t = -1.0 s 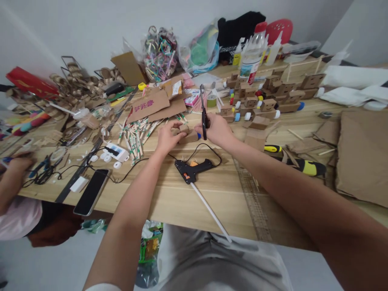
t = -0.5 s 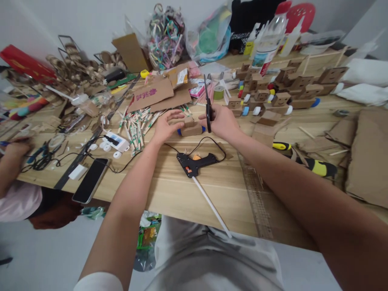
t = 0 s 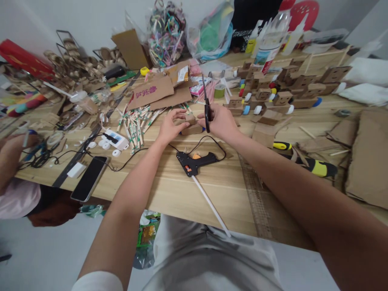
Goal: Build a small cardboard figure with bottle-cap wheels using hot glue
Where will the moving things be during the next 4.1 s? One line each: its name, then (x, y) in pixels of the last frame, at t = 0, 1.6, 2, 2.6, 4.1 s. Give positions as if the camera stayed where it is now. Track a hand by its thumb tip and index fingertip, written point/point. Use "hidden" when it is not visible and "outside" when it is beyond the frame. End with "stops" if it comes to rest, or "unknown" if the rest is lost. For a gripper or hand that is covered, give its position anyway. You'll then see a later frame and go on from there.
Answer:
black-handled scissors: (207, 107) (207, 91) (204, 107) (205, 108) (203, 114)
small cardboard piece: (190, 120) (187, 109) (190, 118) (189, 117) (184, 111)
left hand: (189, 125)/(186, 113) (183, 112)/(181, 106) (188, 125)/(183, 112) (189, 122)/(185, 110) (186, 116)/(176, 104)
right hand: (196, 123)/(198, 117) (194, 111)/(194, 104) (196, 122)/(197, 115) (193, 123)/(201, 120) (196, 120)/(203, 122)

